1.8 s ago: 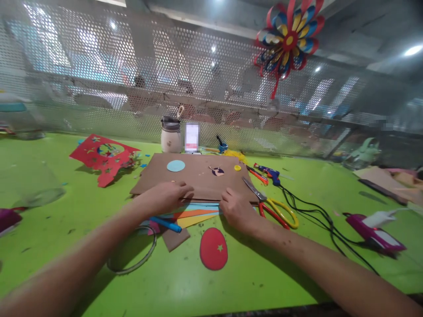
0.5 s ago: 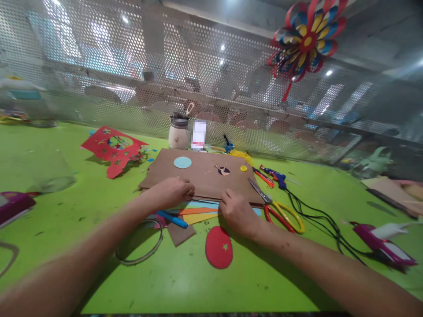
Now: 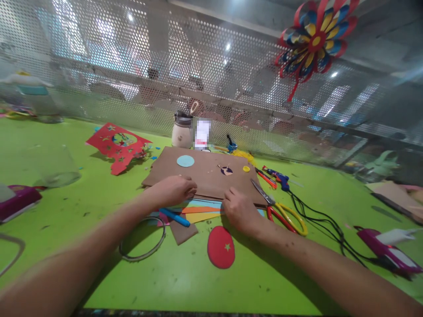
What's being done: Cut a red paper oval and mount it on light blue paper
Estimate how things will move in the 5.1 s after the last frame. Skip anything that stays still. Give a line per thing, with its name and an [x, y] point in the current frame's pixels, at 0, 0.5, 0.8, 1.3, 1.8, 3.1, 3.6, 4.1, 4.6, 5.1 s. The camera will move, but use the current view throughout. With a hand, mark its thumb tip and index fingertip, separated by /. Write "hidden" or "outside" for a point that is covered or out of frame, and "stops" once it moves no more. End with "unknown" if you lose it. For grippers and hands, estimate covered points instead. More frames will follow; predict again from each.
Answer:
large light blue paper sheet: [204, 204] [204, 204] [204, 204] [208, 203] [205, 202] [202, 237] [177, 213] [198, 187] [211, 171] [217, 185]
left hand: [193, 191]/[192, 196] [193, 195]/[195, 197] [194, 195]/[197, 197] [193, 194]/[200, 195] [193, 191]/[199, 193] [169, 209]/[160, 189] [202, 298]/[197, 265] unknown
right hand: [228, 204]/[227, 210] [227, 204]/[226, 210] [226, 204]/[225, 210] [226, 202]/[225, 208] [222, 201]/[221, 205] [270, 300]/[260, 304] outside [256, 202]/[254, 201] [245, 205]/[241, 207] [241, 199]/[236, 202]

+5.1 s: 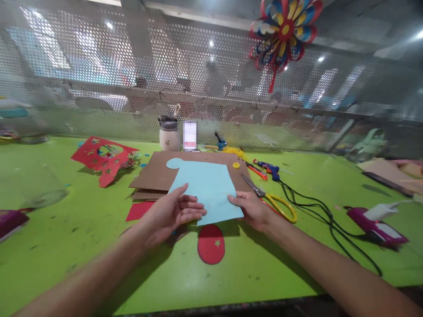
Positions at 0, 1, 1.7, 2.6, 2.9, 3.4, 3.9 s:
scissors with red and yellow handles: [268, 199] [268, 199] [265, 200] [266, 217] [266, 227] [267, 228] [267, 231]
right hand: [226, 197]/[223, 200] [239, 215]/[231, 196] [275, 211]/[270, 197] unknown

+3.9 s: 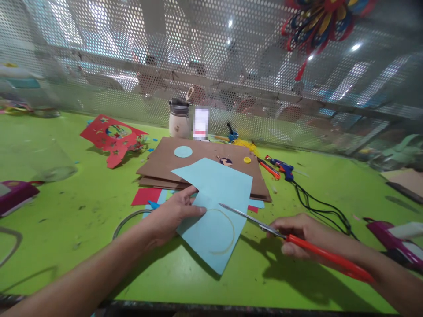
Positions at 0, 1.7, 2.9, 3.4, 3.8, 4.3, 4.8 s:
small light blue paper square: hidden hidden [205, 247] [192, 247] [205, 249] [212, 217] [230, 194]
scissors with red and yellow handles: [281, 235] [265, 235] [262, 228] [290, 223] [310, 230] stops
left hand: [212, 212]/[213, 189] [211, 230]/[222, 214] [201, 221]/[211, 211] [197, 215]/[204, 210] [209, 212]/[217, 207] [214, 196]/[216, 195] [206, 179]/[206, 188]
right hand: [278, 254]/[271, 246] [263, 255]/[257, 247] [258, 245]/[255, 235] [289, 226]/[285, 213] [266, 261]/[250, 222] [221, 272]/[221, 221] [248, 197]/[252, 200]

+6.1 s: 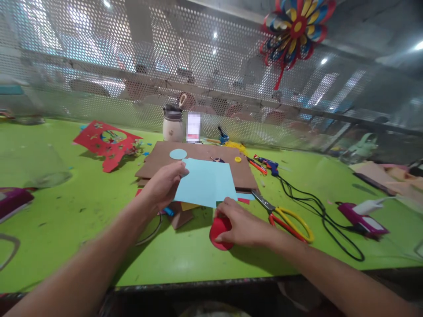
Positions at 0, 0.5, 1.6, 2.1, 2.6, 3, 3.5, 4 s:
small light blue paper square: [198, 183] hidden [213, 199] [215, 200] [213, 204] [214, 206] [215, 233] [207, 243]
red paper oval with star cutout: [221, 232] [231, 199] [219, 190] [220, 190] [218, 193] [218, 197] [220, 225] [211, 235]
right hand: [218, 241]/[215, 220] [231, 195]/[230, 175] [228, 190]/[227, 185] [227, 194]/[228, 195] [225, 194]/[228, 199] [226, 192]/[222, 191] [247, 187]/[248, 197] [255, 193]/[256, 198]

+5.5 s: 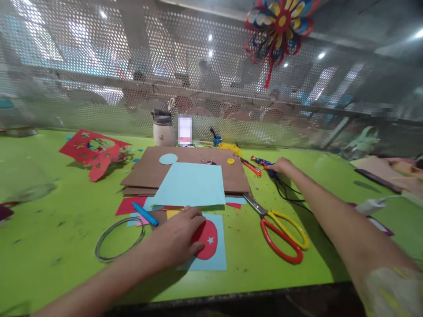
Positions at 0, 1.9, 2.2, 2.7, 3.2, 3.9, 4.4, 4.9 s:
small light blue paper square: [213, 254] [201, 251] stops
thin roll of white tape: [120, 240] [120, 240] [120, 240] [120, 240] [120, 240] [119, 243] [179, 245] [206, 205]
left hand: [200, 244]/[206, 229] [140, 159]/[138, 155] [148, 159]/[146, 156] unknown

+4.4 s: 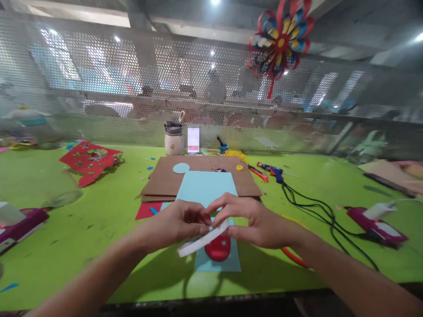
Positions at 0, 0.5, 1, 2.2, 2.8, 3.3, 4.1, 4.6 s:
thin roll of white tape: [204, 239] [223, 207] [224, 215] [223, 203] [223, 201] [211, 187] [225, 197] [220, 203]
left hand: [214, 231]/[210, 232] [219, 202]/[222, 204] [216, 211]/[220, 215] [208, 198]/[212, 203] [213, 199]/[214, 200] [209, 198]/[209, 201] [223, 214]/[228, 215] [217, 212]/[221, 215]
right hand: [222, 235]/[209, 232] [228, 208]/[236, 218] [242, 215]/[228, 218] [241, 195]/[239, 210] [236, 186]/[225, 190] [214, 203]/[206, 198] [228, 180]/[223, 192] [226, 203]/[218, 190]

